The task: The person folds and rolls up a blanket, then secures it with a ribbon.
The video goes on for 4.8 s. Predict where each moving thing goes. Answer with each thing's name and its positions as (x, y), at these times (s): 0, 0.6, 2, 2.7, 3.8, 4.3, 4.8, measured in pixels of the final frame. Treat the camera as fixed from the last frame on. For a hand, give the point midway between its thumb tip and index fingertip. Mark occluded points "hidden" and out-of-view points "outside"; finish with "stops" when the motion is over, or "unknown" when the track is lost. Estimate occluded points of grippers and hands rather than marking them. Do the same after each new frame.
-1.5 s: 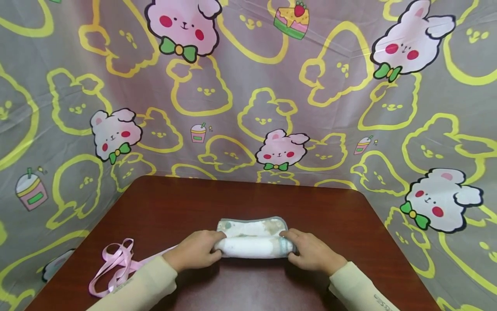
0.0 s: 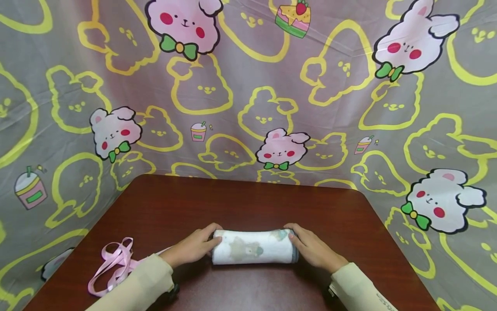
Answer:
left hand: (223, 236) (223, 237) (248, 241) (242, 251) (233, 245) (224, 238) (223, 245)
right hand: (285, 231) (284, 231) (262, 242) (269, 250) (282, 243) (289, 241) (289, 239)

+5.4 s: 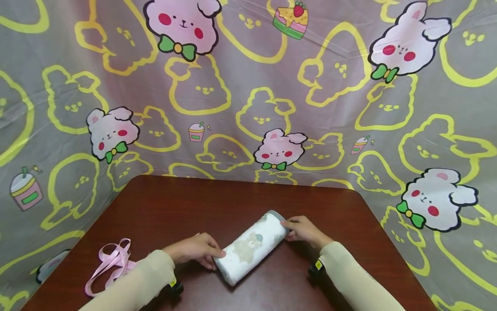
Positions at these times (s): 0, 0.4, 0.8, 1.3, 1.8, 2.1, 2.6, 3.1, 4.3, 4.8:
pink satin ribbon: (116, 263) (116, 263) (116, 263) (116, 263) (116, 263) (116, 263) (116, 263) (116, 263) (144, 268) (144, 269)
left hand: (223, 259) (224, 263) (227, 267) (231, 269) (236, 272) (236, 272) (237, 273) (235, 271) (155, 256) (162, 249)
right hand: (281, 225) (275, 219) (269, 213) (262, 209) (258, 207) (257, 206) (258, 206) (257, 206) (243, 204) (231, 208)

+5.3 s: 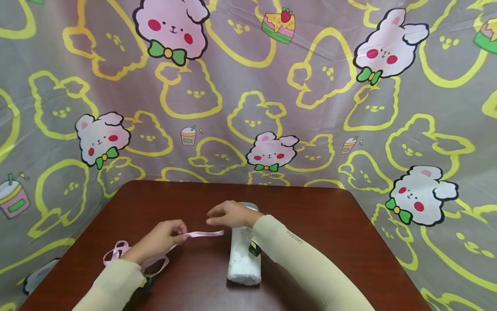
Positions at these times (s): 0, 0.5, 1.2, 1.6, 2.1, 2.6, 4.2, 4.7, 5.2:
pink satin ribbon: (159, 257) (162, 257) (166, 249) (181, 226) (176, 224) (193, 225) (226, 223) (226, 218) (230, 220)
left hand: (184, 238) (196, 230) (187, 228) (180, 226) (172, 224) (161, 237) (138, 218) (102, 218) (132, 219)
right hand: (207, 221) (204, 231) (229, 211) (250, 203) (276, 199) (295, 194) (342, 196) (359, 216) (313, 213)

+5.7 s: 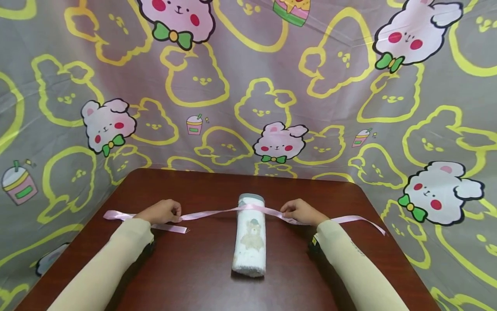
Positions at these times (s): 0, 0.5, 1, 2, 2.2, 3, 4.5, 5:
pink satin ribbon: (237, 209) (237, 210) (236, 210) (236, 185) (235, 179) (245, 173) (236, 199) (234, 199)
left hand: (179, 219) (168, 218) (143, 200) (109, 179) (94, 171) (116, 169) (144, 181) (209, 200)
right hand: (282, 215) (297, 206) (319, 209) (365, 193) (374, 185) (383, 175) (335, 189) (283, 203)

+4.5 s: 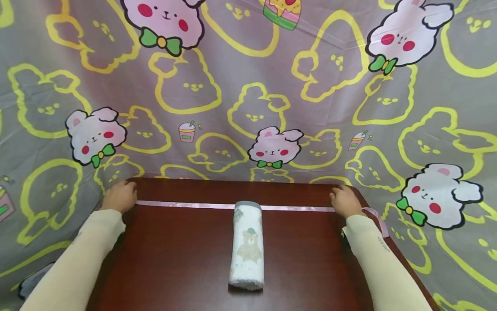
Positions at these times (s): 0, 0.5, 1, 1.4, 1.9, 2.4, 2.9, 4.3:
pink satin ribbon: (231, 206) (230, 206) (230, 206) (230, 205) (230, 207) (229, 211) (229, 217) (228, 231)
left hand: (135, 191) (204, 209) (214, 212) (214, 214) (214, 215) (213, 222) unknown
right hand: (333, 193) (280, 209) (273, 216) (275, 215) (275, 214) (276, 219) (277, 224) (281, 243)

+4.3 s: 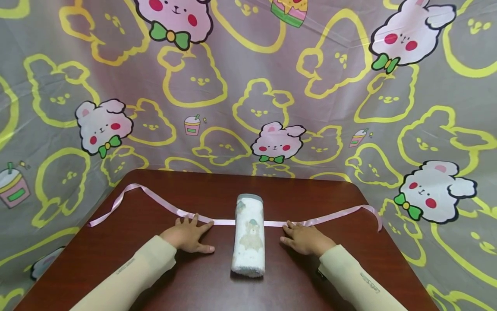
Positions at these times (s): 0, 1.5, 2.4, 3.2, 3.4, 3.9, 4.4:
right hand: (282, 234) (289, 238) (321, 231) (322, 224) (319, 229) (324, 228) (322, 216)

